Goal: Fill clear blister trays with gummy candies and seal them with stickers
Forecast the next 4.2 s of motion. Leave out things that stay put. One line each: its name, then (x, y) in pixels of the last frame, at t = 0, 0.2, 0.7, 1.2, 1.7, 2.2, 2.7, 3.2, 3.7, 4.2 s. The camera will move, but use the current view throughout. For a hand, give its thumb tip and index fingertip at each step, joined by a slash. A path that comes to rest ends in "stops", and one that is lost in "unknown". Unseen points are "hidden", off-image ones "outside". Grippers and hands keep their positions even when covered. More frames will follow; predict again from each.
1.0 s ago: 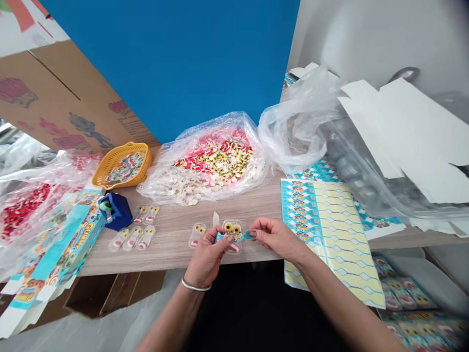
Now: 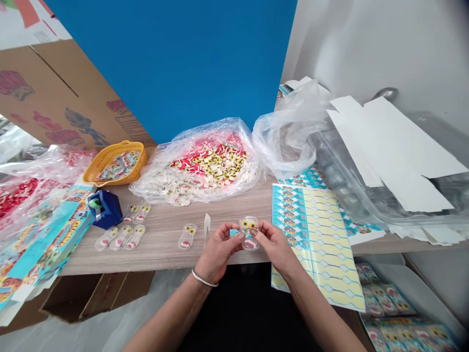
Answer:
clear blister tray with gummies: (250, 234) (252, 235) (236, 228) hidden hidden hidden hidden hidden hidden hidden
clear blister tray with gummies: (188, 237) (188, 237) (188, 237) (188, 237) (188, 237) (188, 237) (188, 237) (188, 237) (185, 237) (222, 226)
clear blister tray with gummies: (135, 237) (135, 237) (135, 237) (135, 237) (135, 237) (135, 237) (135, 237) (135, 237) (138, 236) (205, 236)
clear blister tray with gummies: (122, 237) (122, 237) (122, 237) (122, 237) (122, 237) (122, 237) (122, 237) (122, 237) (157, 233) (192, 229)
clear blister tray with gummies: (106, 238) (106, 238) (106, 238) (106, 238) (106, 238) (106, 238) (106, 238) (106, 238) (141, 233) (176, 228)
blue and yellow sticker sheet: (312, 242) (312, 242) (312, 242) (304, 221) (310, 236) (314, 240) (310, 240) (311, 230) stops
blue sticker strip: (245, 234) (246, 235) (234, 229) hidden hidden hidden hidden hidden hidden hidden
left hand: (245, 234)/(240, 232) (239, 232)/(238, 235) (233, 228)/(237, 230) (127, 152)/(120, 150) (287, 244)/(282, 234) (287, 241)/(283, 239) (286, 241)/(281, 240) (188, 230)/(191, 224) (134, 240)/(128, 228) (201, 242)/(196, 224)
right hand: (252, 232)/(251, 234) (254, 233)/(254, 236) (236, 228)/(237, 231) (272, 224)/(272, 221) (304, 222)/(302, 218) (283, 237)/(279, 236) (289, 229)/(286, 233) (286, 234)/(285, 231) (190, 255)/(182, 244) (226, 244)/(214, 238)

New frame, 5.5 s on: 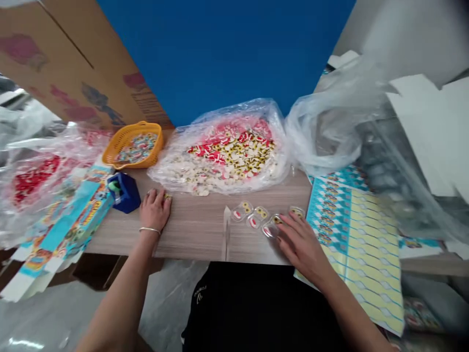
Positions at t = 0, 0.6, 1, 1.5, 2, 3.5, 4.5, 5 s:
clear blister tray with gummies: (295, 215) (298, 216) (294, 222) (297, 224) (297, 224) (290, 224) stops
clear blister tray with gummies: (273, 226) (278, 224) (269, 215) stops
clear blister tray with gummies: (167, 199) (211, 216) stops
blue and yellow sticker sheet: (353, 244) (353, 244) (353, 244) (355, 239) (368, 242) (372, 231) (382, 244) (378, 246)
left hand: (172, 198)/(165, 190) (251, 231)/(250, 209) (274, 231)/(275, 212) (309, 257)/(312, 253) (334, 249)/(324, 244) (285, 239)/(292, 235) (350, 245)/(338, 240) (352, 245)/(344, 242)
right hand: (283, 240)/(276, 227) (309, 230)/(304, 219) (293, 231)/(292, 216) (319, 278)/(321, 246) (356, 294)/(352, 287) (284, 236)/(288, 216) (354, 242)/(345, 235) (352, 238)/(344, 239)

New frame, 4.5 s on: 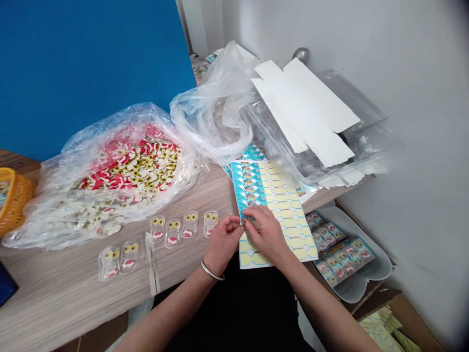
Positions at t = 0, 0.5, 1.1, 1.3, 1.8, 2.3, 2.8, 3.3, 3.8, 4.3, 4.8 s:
clear blister tray with gummies: (210, 224) (210, 224) (210, 224) (210, 224) (210, 224) (210, 224) (211, 223) (214, 237) (198, 268) (192, 282) (178, 262)
blue sticker strip: (251, 219) (249, 218) (266, 205) (262, 200) (207, 220) (206, 226) (210, 225) (213, 240) (194, 271) (187, 286) (173, 263)
left hand: (247, 225)/(243, 222) (246, 224)/(246, 223) (250, 229)/(257, 224) (249, 221)/(257, 220) (200, 221)/(201, 227) (199, 223)/(200, 227) (199, 224)/(199, 218) (203, 237)/(204, 237) (175, 285)/(167, 270) (191, 280)/(195, 281) (174, 268)/(178, 268)
right hand: (248, 220)/(242, 217) (248, 217)/(245, 220) (274, 203)/(271, 206) (267, 218)/(264, 215) (219, 218)/(217, 199) (212, 220)/(212, 210) (218, 221)/(217, 214) (221, 231)/(218, 227) (205, 257)/(204, 255) (197, 271)/(197, 265) (190, 250)/(198, 254)

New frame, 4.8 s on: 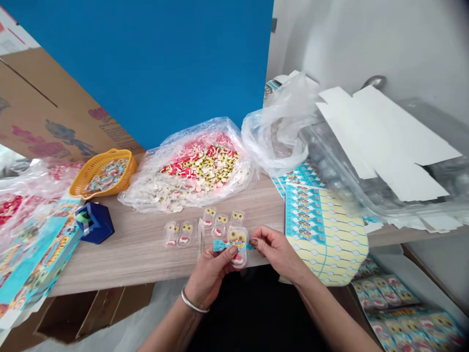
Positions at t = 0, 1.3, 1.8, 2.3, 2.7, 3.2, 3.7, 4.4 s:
clear blister tray with gummies: (237, 246) (249, 244) (205, 219) hidden hidden hidden hidden hidden
blue and yellow sticker sheet: (325, 231) (325, 231) (325, 231) (316, 227) (323, 229) (322, 224) stops
blue sticker strip: (234, 245) (248, 245) hidden hidden hidden hidden hidden hidden
blue sticker strip: hidden hidden hidden hidden (306, 230) (301, 231) (305, 227) (228, 212)
left hand: (238, 248)/(237, 251) (244, 233)/(243, 236) (198, 212)/(197, 218) (219, 197)/(218, 191) (300, 241)/(293, 235) (300, 238)/(296, 236) (300, 245)/(308, 245) (225, 224)/(223, 224)
right hand: (249, 239)/(253, 246) (251, 238)/(250, 241) (225, 236)/(224, 236) (310, 219)/(309, 218) (312, 227)/(311, 223) (300, 234)/(295, 234) (312, 224)/(310, 230) (242, 238)/(236, 223)

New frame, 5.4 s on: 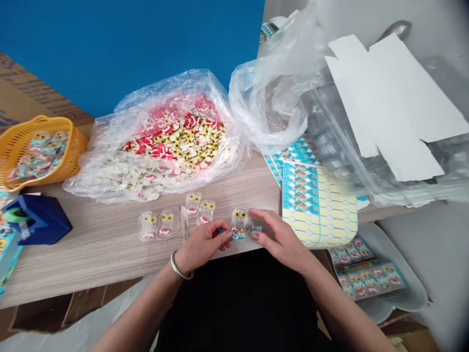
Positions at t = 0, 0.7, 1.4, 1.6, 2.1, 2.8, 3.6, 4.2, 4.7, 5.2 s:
clear blister tray with gummies: (240, 223) (239, 223) (219, 251) (214, 260) (220, 244) (226, 225) (235, 232) (142, 192) hidden hidden
blue and yellow sticker sheet: (319, 204) (319, 204) (319, 204) (319, 204) (319, 204) (319, 204) (319, 204) (317, 207) (316, 209) (320, 214)
blue sticker strip: (240, 232) (239, 224) (216, 256) (209, 266) (214, 253) (220, 236) (231, 245) hidden hidden hidden
left hand: (235, 233)/(231, 239) (233, 218)/(232, 212) (213, 270)/(212, 265) (215, 264)/(217, 265) (216, 254)/(218, 253) (226, 237)/(218, 232) (228, 240)/(228, 228) (123, 195)/(130, 204) (183, 183)/(183, 173) (298, 222)/(291, 217)
right hand: (256, 231)/(251, 213) (248, 220)/(247, 209) (227, 248)/(224, 240) (220, 256)/(218, 246) (232, 247)/(236, 249) (236, 230)/(234, 227) (234, 242)/(231, 242) (197, 223)/(197, 214) (301, 208)/(299, 200) (305, 212)/(302, 204)

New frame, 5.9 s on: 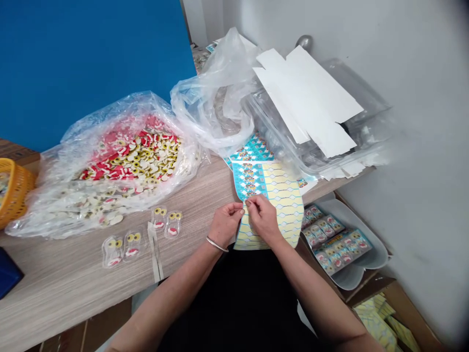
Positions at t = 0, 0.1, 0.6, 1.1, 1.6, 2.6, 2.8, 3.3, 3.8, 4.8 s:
clear blister tray with gummies: (173, 224) (173, 224) (173, 224) (175, 224) (200, 231) (201, 232) (202, 232) (184, 261) (168, 282) (186, 242)
blue sticker strip: (250, 198) (251, 197) (265, 188) (118, 223) (160, 223) (192, 234) (193, 232) (172, 265) (149, 293) (172, 249)
left hand: (245, 211)/(247, 209) (243, 212)/(244, 209) (253, 212)/(260, 210) (118, 241)/(123, 242) (147, 236)/(155, 240) (183, 231)/(181, 223) (186, 230)/(183, 227) (166, 283)/(166, 288) (149, 289)/(155, 289) (172, 248)/(172, 245)
right hand: (250, 201)/(246, 205) (254, 197)/(251, 202) (276, 196)/(274, 194) (170, 242)/(166, 214) (192, 246)/(186, 216) (200, 227)/(200, 219) (201, 225)/(201, 218) (181, 253)/(181, 247) (163, 275)/(167, 258) (172, 242)/(182, 242)

